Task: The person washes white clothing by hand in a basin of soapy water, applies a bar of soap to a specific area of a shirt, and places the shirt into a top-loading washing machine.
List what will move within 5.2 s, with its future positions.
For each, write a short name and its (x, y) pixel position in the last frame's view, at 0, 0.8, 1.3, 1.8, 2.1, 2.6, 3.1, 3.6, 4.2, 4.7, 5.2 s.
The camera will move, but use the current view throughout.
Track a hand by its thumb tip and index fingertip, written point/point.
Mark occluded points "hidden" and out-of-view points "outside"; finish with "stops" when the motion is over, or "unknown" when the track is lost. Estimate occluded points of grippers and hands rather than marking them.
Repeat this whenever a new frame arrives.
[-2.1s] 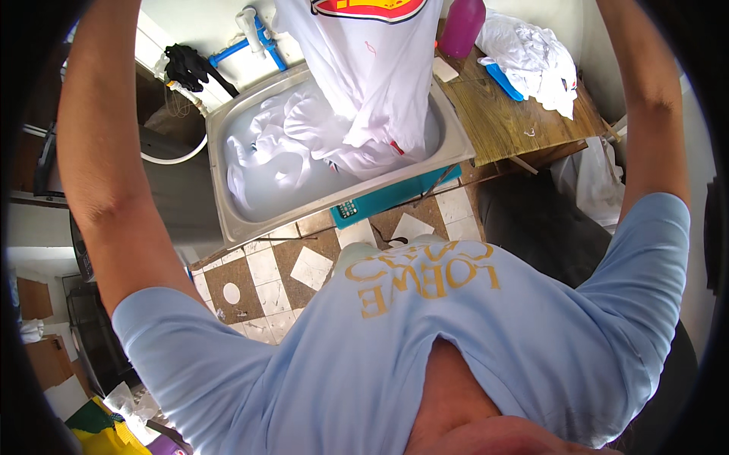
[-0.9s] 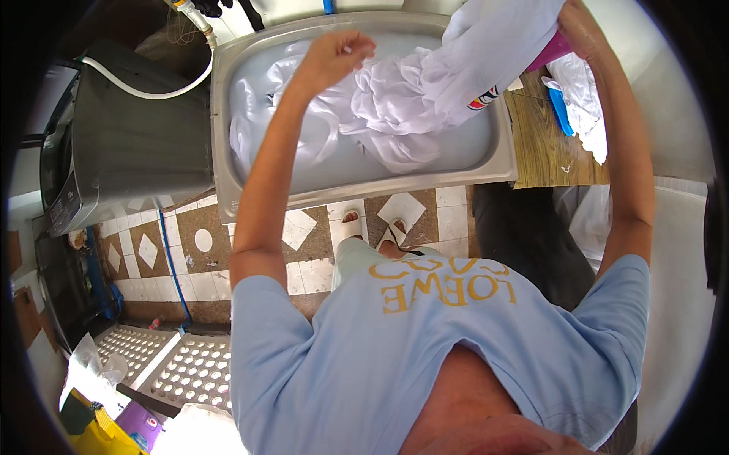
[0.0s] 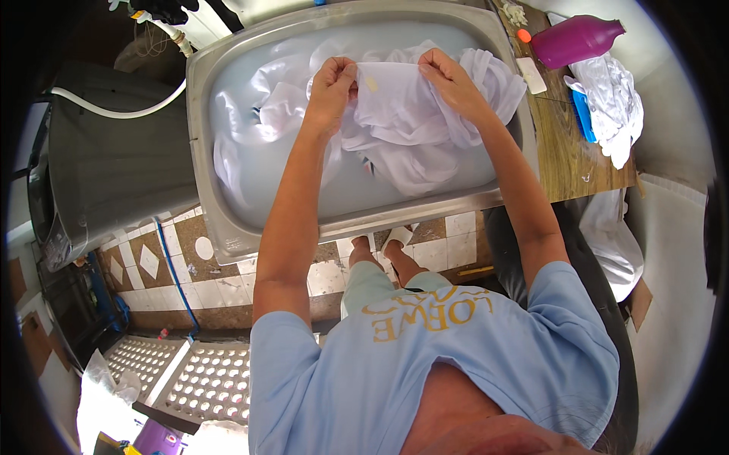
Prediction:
white T-shirt with logo: (410, 105) (430, 99) (431, 101) (440, 110) (438, 119) (445, 103) (419, 112) (432, 85) (414, 96) (409, 100) (407, 92)
small yellow tape tag: (370, 83) (413, 78) (418, 88) (440, 114) (424, 121) (426, 101) (391, 93) (420, 51) (398, 71) (396, 68) (409, 55)
left hand: (353, 62)/(357, 65) (367, 69)/(375, 75) (393, 83)/(395, 87) (402, 90)/(382, 83) (401, 110)/(393, 101) (388, 91)/(386, 86) (366, 94)/(362, 95) (353, 35)/(363, 34) (358, 56)/(364, 60) (350, 52)/(354, 51) (341, 110)/(331, 109)
right hand: (422, 68)/(420, 71) (460, 61)/(454, 58) (462, 63)/(457, 61) (489, 111)/(485, 109) (424, 89)/(413, 70) (430, 51)/(427, 47) (417, 82)/(418, 82) (466, 37)/(464, 44) (438, 64)/(439, 62) (434, 64)/(437, 60) (443, 50)/(448, 54)

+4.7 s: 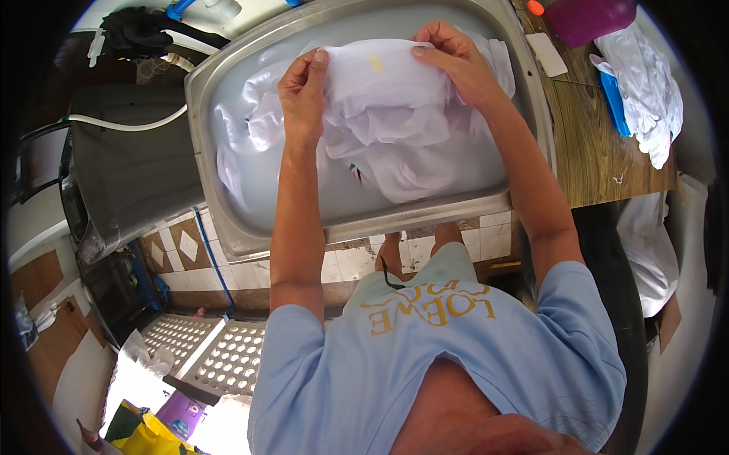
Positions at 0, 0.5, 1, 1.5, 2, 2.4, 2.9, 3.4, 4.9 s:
white T-shirt with logo: (393, 97) (395, 87) (372, 87) (391, 88) (402, 100) (394, 103) (397, 93) (400, 103) (379, 105)
white soap bar: (546, 55) (546, 55) (546, 55) (546, 55) (546, 55) (546, 55) (546, 55) (546, 55) (442, 19)
small yellow tape tag: (375, 64) (391, 46) (396, 43) (401, 39) (408, 46) (409, 59) (393, 70) (379, 81) (344, 72)
left hand: (322, 55)/(330, 52) (328, 114)/(321, 112) (256, 40)/(269, 47) (339, 120)/(339, 121) (359, 162)/(365, 158) (342, 141)/(330, 106) (346, 135)/(332, 99) (364, 58)/(368, 39) (321, 79)/(324, 60)
right hand: (416, 53)/(420, 48) (429, 34)/(436, 38) (450, 15)/(457, 17) (437, 21)/(448, 22) (439, 23)/(443, 19) (437, 38)/(450, 25) (377, 149)/(387, 143) (377, 203)/(391, 196) (434, 10)/(419, 1)

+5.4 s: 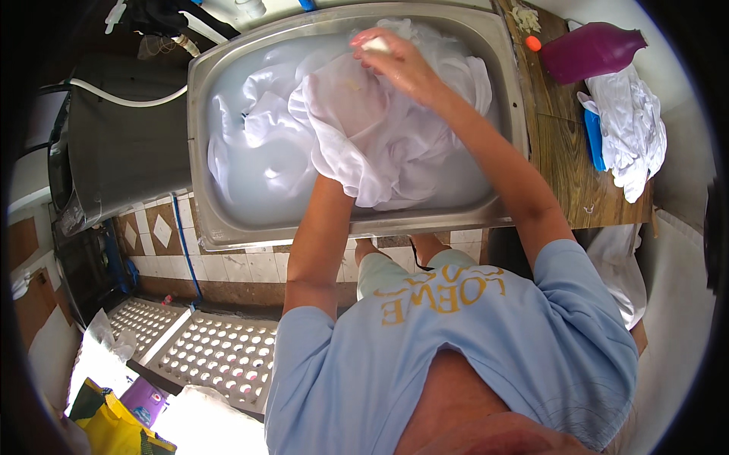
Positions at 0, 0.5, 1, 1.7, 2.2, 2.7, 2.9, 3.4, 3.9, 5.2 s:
white T-shirt with logo: (370, 125) (379, 142) (377, 123) (372, 89) hidden hidden hidden hidden hidden (403, 86)
white soap bar: (375, 45) (350, 90) (507, 48) (531, 77) stops
small yellow tape tag: (354, 85) (359, 83) (364, 80) (357, 47) (357, 55) (356, 65) (366, 68) (452, 31) hidden hidden
left hand: (354, 75)/(348, 58) (353, 87)/(357, 68) (325, 101)/(330, 81) (323, 61)/(321, 43) unknown
right hand: (365, 57)/(354, 46) (334, 99)/(332, 78) (509, 31)/(489, 19) (376, 198)/(382, 197) (393, 75)/(400, 65) (393, 71)/(394, 64) (381, 75)/(383, 66) (456, 36)/(454, 37) (535, 17)/(536, 19) (427, 55)/(427, 35)

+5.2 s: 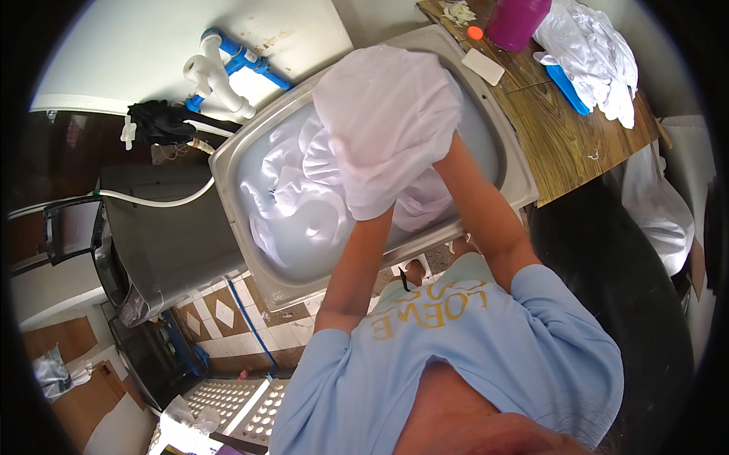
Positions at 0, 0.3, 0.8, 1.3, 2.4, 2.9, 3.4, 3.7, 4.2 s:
white T-shirt with logo: (387, 125) (413, 119) (402, 130) (399, 139) (422, 172) (419, 173) (389, 132) (386, 130) (391, 127)
right hand: (394, 92)/(387, 75) (422, 93)/(417, 72) (418, 101)/(416, 80) (401, 102)/(395, 89) (401, 115)/(403, 93) (402, 111)/(404, 90) (395, 107)/(396, 86) (427, 92)/(410, 82) (387, 111)/(385, 98)

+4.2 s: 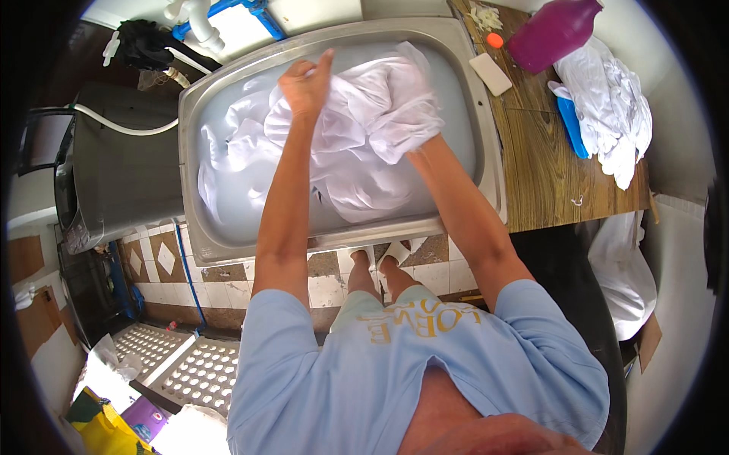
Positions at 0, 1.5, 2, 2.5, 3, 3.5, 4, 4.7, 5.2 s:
white T-shirt with logo: (376, 102) (379, 94) (371, 99) (398, 102) (384, 111) (403, 100) (401, 89) (393, 91) (425, 74)
left hand: (341, 54)/(329, 73) (323, 77)/(320, 75) (395, 90)/(397, 83) (457, 79)/(436, 90) (481, 117)/(463, 118) (433, 72)/(415, 84) (352, 59)/(361, 51) (415, 45)/(397, 65) (327, 15)/(331, 44)
right hand: (377, 83)/(380, 70) (404, 74)/(414, 46) (392, 86)/(392, 69) (436, 64)/(426, 69) (421, 64)/(409, 62) (433, 66)/(418, 70) (446, 48)/(437, 36) (413, 69)/(413, 63) (479, 58)/(482, 21)

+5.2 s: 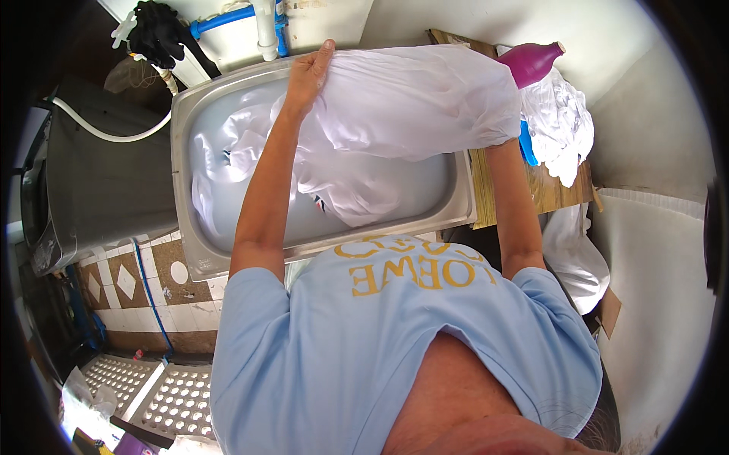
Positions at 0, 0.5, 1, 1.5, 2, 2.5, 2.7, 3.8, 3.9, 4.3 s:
white T-shirt with logo: (410, 102) (412, 103) (364, 111) (402, 117) (415, 81) (392, 60) (400, 54) (425, 14) (429, 10) (404, 60)
left hand: (330, 43)/(328, 70) (345, 81)/(345, 78) (409, 77)/(387, 88) (346, 77)/(329, 84) (477, 3)/(470, 19) outside unknown
right hand: (453, 90)/(459, 60) (461, 80)/(460, 63) (391, 69)/(375, 70) (436, 75)/(420, 74) (430, 51)/(419, 25) (432, 105)/(415, 88) (444, 35)/outside unknown

